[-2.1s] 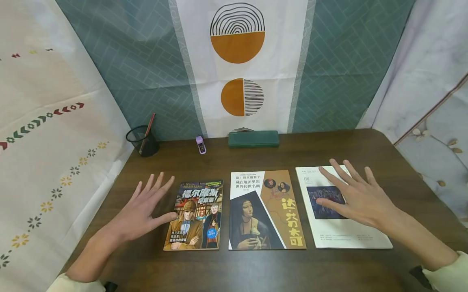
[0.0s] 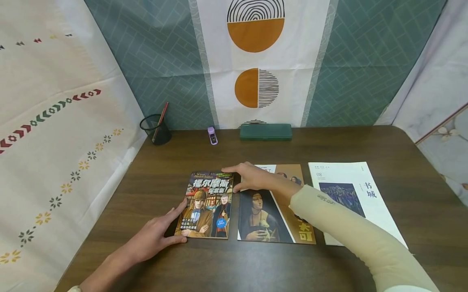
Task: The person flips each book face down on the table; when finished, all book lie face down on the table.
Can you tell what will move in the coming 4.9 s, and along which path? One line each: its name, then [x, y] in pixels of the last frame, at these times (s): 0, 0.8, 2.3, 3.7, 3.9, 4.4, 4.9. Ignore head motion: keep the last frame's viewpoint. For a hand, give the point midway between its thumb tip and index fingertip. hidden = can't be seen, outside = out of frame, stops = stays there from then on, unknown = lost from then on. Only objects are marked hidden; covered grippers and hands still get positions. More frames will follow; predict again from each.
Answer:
black Sherlock Holmes comic book: [207, 204] [208, 203] [203, 195] [199, 165] [198, 160] [205, 161] [211, 171]
left hand: [185, 219] [186, 222] [177, 209] [165, 175] [161, 172] [166, 174] [178, 187]
right hand: [225, 181] [224, 182] [223, 181] [231, 162] [234, 156] [236, 143] [230, 141]

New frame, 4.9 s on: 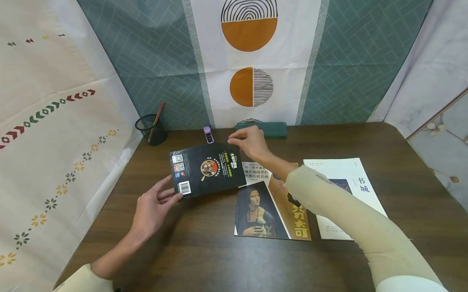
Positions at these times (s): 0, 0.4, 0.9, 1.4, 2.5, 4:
black Sherlock Holmes comic book: [208, 170] [207, 173] [207, 178] [207, 181] [207, 182] [203, 185]
left hand: [174, 186] [180, 193] [181, 201] [182, 202] [175, 182] [177, 192]
right hand: [226, 140] [221, 142] [221, 147] [220, 154] [224, 170] [226, 171]

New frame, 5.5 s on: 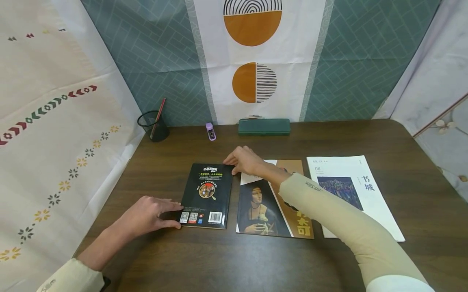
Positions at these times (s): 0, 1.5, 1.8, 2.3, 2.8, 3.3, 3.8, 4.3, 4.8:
ochre and white Da Vinci art book: [273, 198] [273, 198] [273, 198] [273, 198] [273, 198] [273, 198] [275, 197] [275, 195] [275, 185]
left hand: [179, 219] [179, 197] [194, 181] [226, 188] [245, 209] [247, 214] [247, 219] [246, 211] [242, 191]
right hand: [225, 168] [234, 156] [252, 156] [279, 164] [290, 169] [292, 172] [292, 173] [294, 178] [295, 173]

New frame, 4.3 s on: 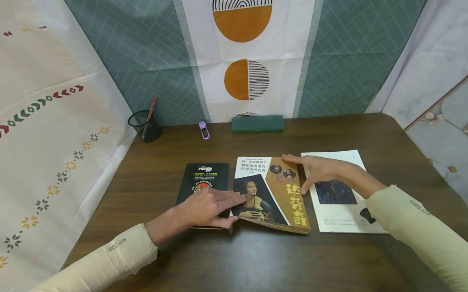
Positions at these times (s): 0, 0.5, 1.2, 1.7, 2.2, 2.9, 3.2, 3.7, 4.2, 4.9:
ochre and white Da Vinci art book: [270, 192] [269, 182] [265, 161] [261, 145] [262, 141] [263, 139] [264, 148] [261, 161] [262, 174] [263, 183]
left hand: [240, 209] [236, 190] [223, 163] [217, 144] [214, 143] [212, 159] [219, 179] [232, 204] [245, 220] [253, 229]
right hand: [289, 175] [289, 170] [291, 163] [297, 156] [301, 152] [310, 127] [304, 118] [286, 114] [269, 125] [264, 136]

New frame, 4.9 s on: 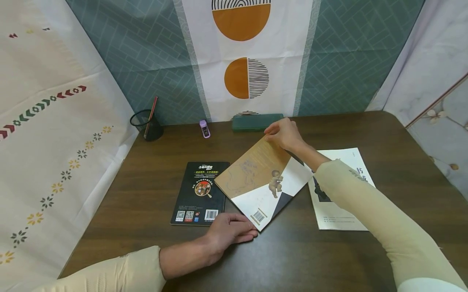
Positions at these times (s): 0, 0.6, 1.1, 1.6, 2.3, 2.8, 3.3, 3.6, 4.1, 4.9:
ochre and white Da Vinci art book: [263, 181] [263, 183] [264, 184] [264, 184] [264, 184] [264, 186] [264, 187] [267, 188] stops
left hand: [252, 226] [247, 230] [228, 189] [225, 181] [227, 184] [227, 193] [230, 203] [233, 209] [235, 214] [233, 217]
right hand: [264, 135] [264, 141] [278, 154] [296, 171] [300, 172] [300, 168] [298, 164] [296, 164] [292, 163] [288, 161]

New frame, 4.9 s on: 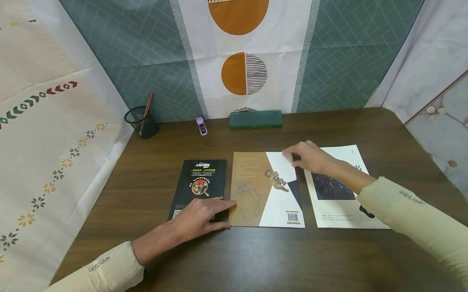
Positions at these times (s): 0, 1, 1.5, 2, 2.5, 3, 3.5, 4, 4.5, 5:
white magazine with dark blue picture: [342, 186] [342, 186] [342, 186] [342, 186] [342, 186] [342, 186] [340, 187] [343, 188] [349, 185] [357, 174]
left hand: [231, 216] [232, 192] [262, 171] [304, 192] [323, 207] [326, 210] [322, 213] [326, 204] [323, 192] [317, 168]
right hand: [286, 159] [312, 145] [344, 146] [349, 150] [349, 151] [348, 152] [349, 156] [351, 163] [353, 169] [356, 167]

